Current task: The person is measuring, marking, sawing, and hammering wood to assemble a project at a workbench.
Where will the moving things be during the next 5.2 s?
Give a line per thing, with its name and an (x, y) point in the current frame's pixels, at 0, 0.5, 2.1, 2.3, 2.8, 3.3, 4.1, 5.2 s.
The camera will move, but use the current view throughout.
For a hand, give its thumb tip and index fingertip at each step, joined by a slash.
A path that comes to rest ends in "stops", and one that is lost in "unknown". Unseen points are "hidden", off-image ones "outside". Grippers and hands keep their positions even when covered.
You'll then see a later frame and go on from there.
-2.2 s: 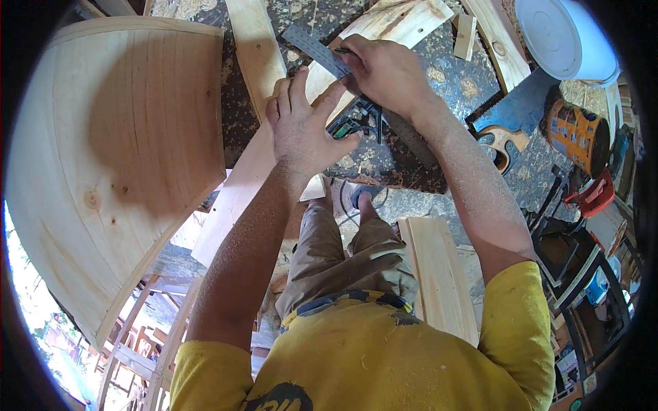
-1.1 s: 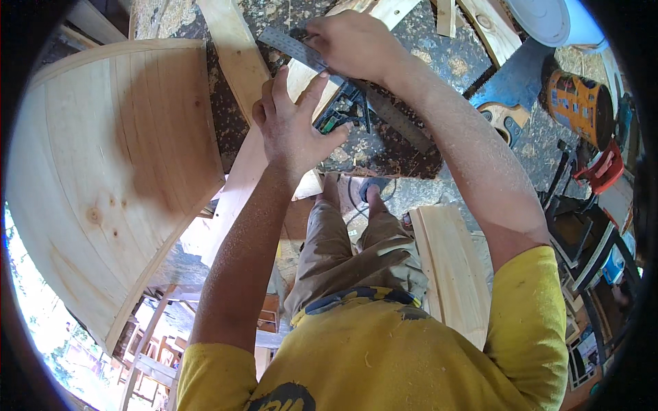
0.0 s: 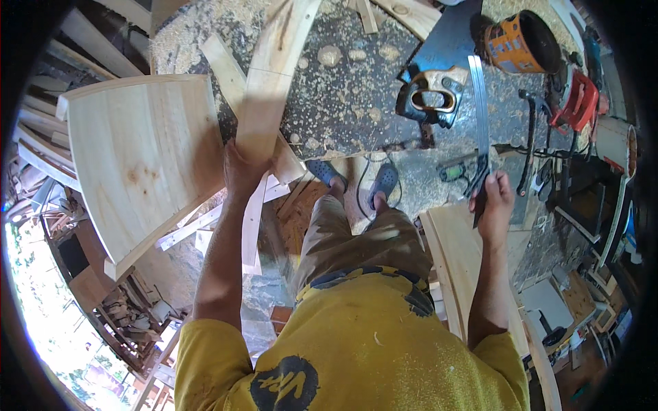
metal combination square: (481, 154) (541, 206) (434, 67) (425, 62) (423, 69) (430, 51) (439, 79) (432, 90)
long knotty wooden board: (260, 118) (336, 160) (377, 70) (372, 67) (381, 68) (390, 67) (401, 80) (421, 86)
dark marking pen: (478, 211) (510, 249) (453, 100) (442, 93) (454, 114) (464, 110) (456, 134) (464, 155)
left hand: (270, 159)/(236, 139) (305, 207)/(304, 188) (377, 50)/(389, 61) (355, 41)/(387, 56) (394, 61)/(391, 71) (395, 46)/(406, 56) (408, 96)/(405, 54) (427, 110)/(449, 61)
right hand: (489, 173)/(485, 176) (535, 231)/(534, 222) (444, 101)/(444, 97) (431, 90)/(432, 85) (461, 117)/(459, 117) (454, 99)/(443, 98) (443, 135)/(459, 137) (444, 148)/(462, 152)

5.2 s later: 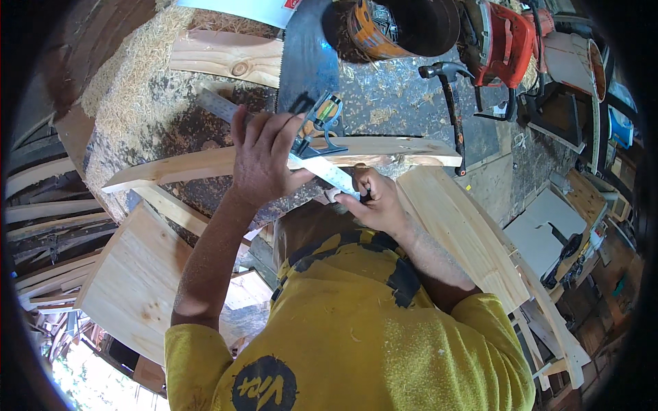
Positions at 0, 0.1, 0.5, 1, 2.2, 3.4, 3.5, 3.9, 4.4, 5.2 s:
metal combination square: (303, 149) (302, 150) (405, 137) (367, 235) (379, 161) (326, 156) (328, 159) (326, 155) (332, 155) (327, 158)
long knotty wooden board: (288, 157) (286, 155) (284, 137) (271, 127) (276, 124) (293, 149) (293, 153) (289, 150) (289, 141) (291, 140)
dark marking pen: (364, 192) (368, 192) (455, 168) (454, 250) (442, 204) (387, 169) (388, 166) (382, 176) (398, 187) (397, 191)
left hand: (309, 167)/(301, 115) (309, 162)/(299, 111) (291, 148)/(280, 120) (276, 165)/(285, 143) (253, 133)/(244, 115) (308, 159)/(294, 124) (311, 161)/(302, 129) (311, 156)/(302, 129) (305, 144)/(286, 133) (299, 143)/(296, 122)
right hand: (340, 197)/(361, 190) (341, 195)/(366, 191) (433, 196)/(449, 186) (422, 271)/(451, 254) (422, 201)/(436, 208) (368, 182)/(379, 174) (369, 179)/(381, 171) (365, 183)/(378, 178) (378, 187)/(393, 196) (377, 192)/(390, 195)

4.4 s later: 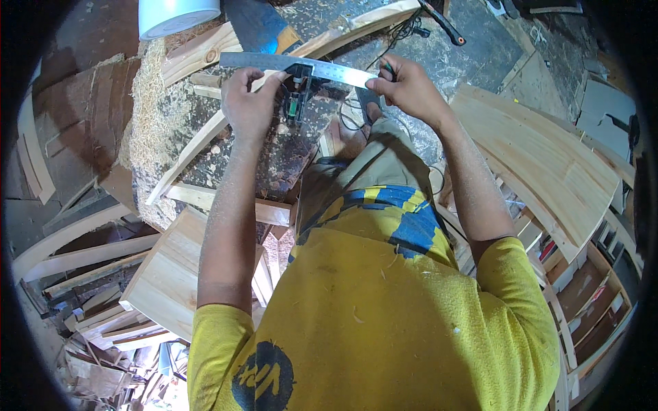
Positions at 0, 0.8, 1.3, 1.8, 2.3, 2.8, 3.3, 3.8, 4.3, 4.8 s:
metal combination square: (303, 70) (295, 71) (301, 70) (304, 70) (308, 73) (318, 85) (314, 86) stops
long knotty wooden board: (265, 80) (266, 79) (269, 78) (269, 80) (269, 82) (260, 93) stops
dark marking pen: (388, 70) (387, 72) (394, 74) (398, 76) (401, 77) (413, 69) (336, 66) (317, 68) (311, 65) (312, 62)
left hand: (279, 76)/(260, 76) (274, 77)/(262, 62) (278, 78)/(267, 62) (285, 79)/(273, 62) (288, 82)/(276, 66) (295, 89)/(282, 68) (298, 96)/(284, 75) (300, 96)/(288, 75) stops
right hand: (368, 81)/(389, 81) (365, 82)/(383, 81) (372, 83)/(386, 84) (373, 82)/(396, 87) (378, 86)/(401, 89) (403, 64)/(415, 77) (347, 70)/(334, 57) (332, 73)/(320, 62) (329, 66)/(320, 58) (335, 62)/(322, 54)

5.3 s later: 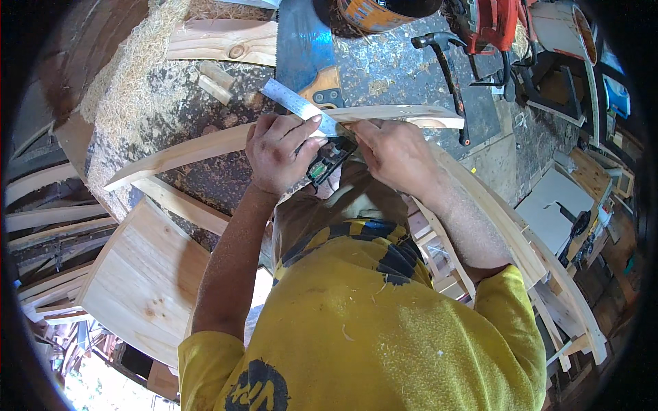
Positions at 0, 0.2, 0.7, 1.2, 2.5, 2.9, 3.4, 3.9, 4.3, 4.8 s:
metal combination square: (327, 128) (331, 129) (532, 80) outside (453, 27) stops
long knotty wooden board: (280, 128) (281, 127) (277, 108) (254, 57) (224, 167) (205, 140) (195, 134) (182, 133) (200, 147) (199, 149)
short pale wooden plank: (189, 210) (189, 210) (189, 210) (189, 210) (189, 210) (186, 200) (204, 157) stops
dark marking pen: (347, 130) (377, 147) (500, 142) (481, 45) hidden hidden hidden hidden (380, 74) (374, 70)
left hand: (315, 142)/(318, 119) (317, 139)/(317, 116) (273, 102)/(246, 90) (194, 48)/(197, 82) (242, 183)/(203, 138) (214, 190)/(190, 209) (201, 166)/(169, 165) (168, 142)/(164, 121) (191, 155)/(203, 142) (194, 152)/(203, 143)
right hand: (370, 148)/(362, 134) (383, 151)/(385, 146) (519, 111)/(515, 112) (493, 25)/(492, 23) (449, 206)/(396, 169) (371, 238)/(356, 188) (300, 180)/(289, 139) (312, 149)/(318, 132) (377, 70)/(386, 69) (335, 102)/(349, 91)

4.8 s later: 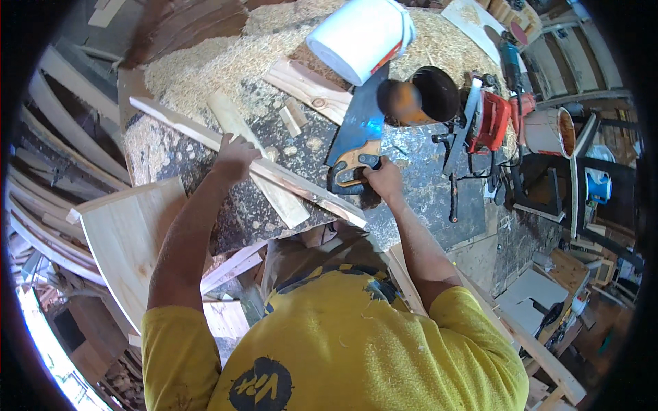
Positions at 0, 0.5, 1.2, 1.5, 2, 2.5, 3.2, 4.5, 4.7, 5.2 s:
long knotty wooden board: (252, 161) (249, 160) (250, 160) (250, 161) (248, 160) (247, 160) (239, 155) (244, 145) (262, 133) (295, 104)
hand saw with orange and black handle: (362, 125) (384, 138) (419, 134) (449, 47) (347, 4) outside (465, 151) (245, 201) (277, 146) (311, 87)
white plastic bucket: (360, 37) (355, 32) (310, 68) (310, 68) (311, 69) (378, 31) (379, 60) stops
left hand: (247, 162)/(257, 158) (246, 164)/(257, 157) (248, 165)/(258, 159) (250, 166)/(259, 158) (250, 165)/(259, 160) (255, 162)/(263, 159) (227, 155)/(237, 151) (241, 151)/(228, 135) (304, 207)/(299, 192) (369, 176)/(366, 175)
right hand: (367, 168)/(378, 164) (383, 183)/(399, 176) (428, 215)/(438, 196) (445, 145)/(449, 105) (352, 52)/(352, 39) (398, 11)/(400, 2) (464, 206)/(473, 191) (350, 216)/(343, 179) (369, 169)/(361, 133) (378, 119)/(368, 82)

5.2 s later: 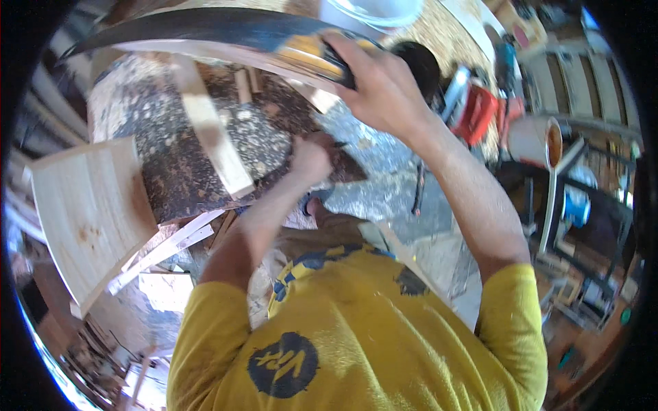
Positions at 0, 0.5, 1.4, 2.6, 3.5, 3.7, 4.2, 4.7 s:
long knotty wooden board: (242, 57) (215, 62) (212, 85) (220, 88) stops
short pale wooden plank: (209, 128) (199, 126) (235, 133) stops
hand saw with orange and black handle: (247, 29) (245, 40) (300, 70) (264, 154) (243, 178) stops
left hand: (329, 153)/(325, 151) (235, 148)/(222, 154) (213, 91)/(217, 78) (232, 85)/(232, 78) (230, 81)/(230, 75) stops
right hand: (337, 83)/(330, 38) (340, 109)/(335, 58) (316, 151)/(329, 121) (275, 273)/(314, 240) (262, 283)/(287, 252) (264, 283)/(290, 250) (256, 284)/(288, 249) (265, 286)/(289, 253)

